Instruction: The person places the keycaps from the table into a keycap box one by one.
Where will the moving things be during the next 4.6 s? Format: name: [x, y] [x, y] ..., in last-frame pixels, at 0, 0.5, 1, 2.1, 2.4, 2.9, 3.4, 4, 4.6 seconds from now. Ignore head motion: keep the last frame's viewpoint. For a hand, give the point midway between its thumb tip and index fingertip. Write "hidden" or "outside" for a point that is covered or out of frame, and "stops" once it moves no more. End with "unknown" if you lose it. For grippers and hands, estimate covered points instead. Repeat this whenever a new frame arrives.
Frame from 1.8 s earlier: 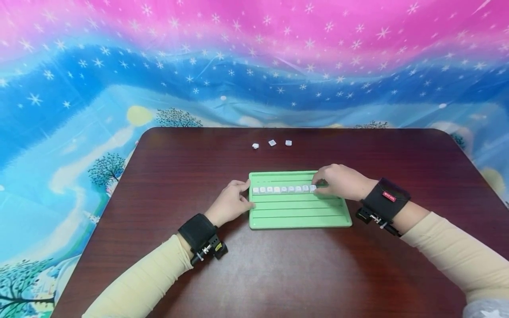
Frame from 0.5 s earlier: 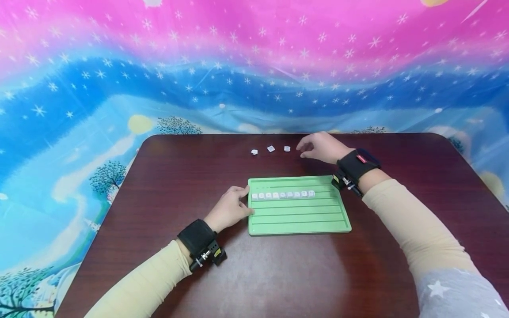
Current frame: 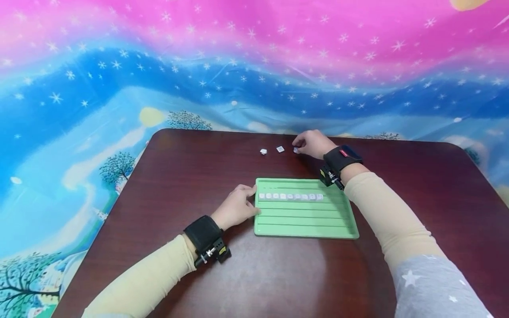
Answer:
white keycap: [296, 149] [296, 150] [299, 154] [307, 165] [310, 171] [318, 178] [326, 185] [333, 190] [330, 196]
right hand: [297, 148] [296, 150] [299, 153] [308, 167] [312, 173] [320, 181] [328, 189] [334, 193] [332, 199]

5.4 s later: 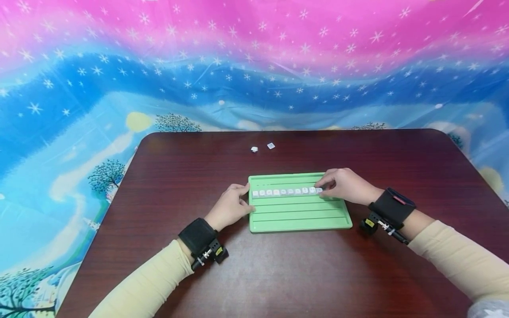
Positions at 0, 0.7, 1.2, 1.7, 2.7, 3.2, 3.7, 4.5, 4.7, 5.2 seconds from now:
white keycap: [270, 146] [270, 146] [270, 146] [270, 146] [267, 147] [268, 146] [275, 148] [288, 159] [293, 162] [301, 167]
right hand: [321, 193] [322, 193] [320, 173] [296, 147] [269, 143] [269, 145] [277, 147] [290, 158] [294, 162] [302, 168]

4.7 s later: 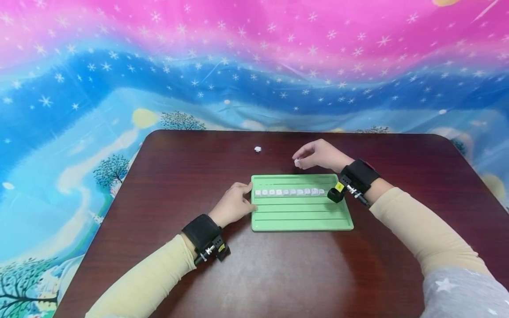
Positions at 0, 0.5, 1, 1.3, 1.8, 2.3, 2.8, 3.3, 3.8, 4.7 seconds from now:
white keycap: [297, 163] [305, 168] [310, 172] [318, 176] [323, 179] [329, 183] [332, 187] [329, 190] stops
right hand: [298, 162] [305, 169] [311, 173] [318, 176] [323, 183] [330, 186] [334, 190] stops

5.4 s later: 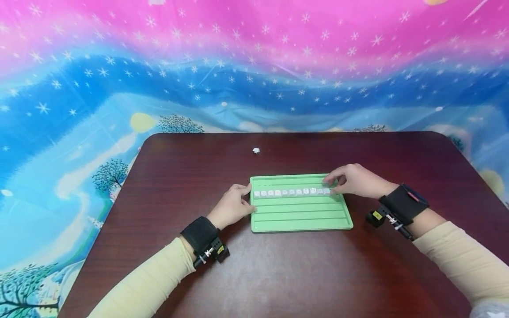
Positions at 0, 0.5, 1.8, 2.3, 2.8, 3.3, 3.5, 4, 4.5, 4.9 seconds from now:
white keycap: [256, 150] [256, 150] [255, 151] [254, 150] [257, 151] [264, 151] [267, 151] [279, 162] [291, 169] [304, 173]
right hand: [331, 189] [323, 154] [263, 146] [257, 148] [258, 151] [265, 151] [268, 153] [280, 166] [292, 174] [305, 176]

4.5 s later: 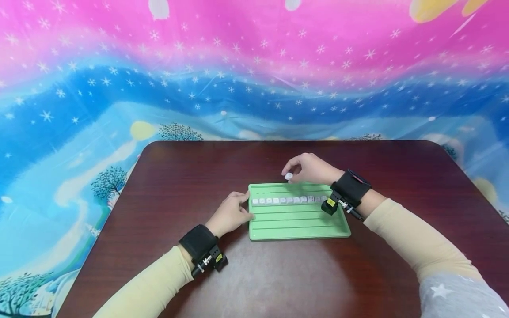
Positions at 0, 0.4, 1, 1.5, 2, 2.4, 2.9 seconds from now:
white keycap: [289, 176] [301, 180] [328, 190] [333, 197] stops
right hand: [290, 181] [303, 183] [329, 193] [333, 200] stops

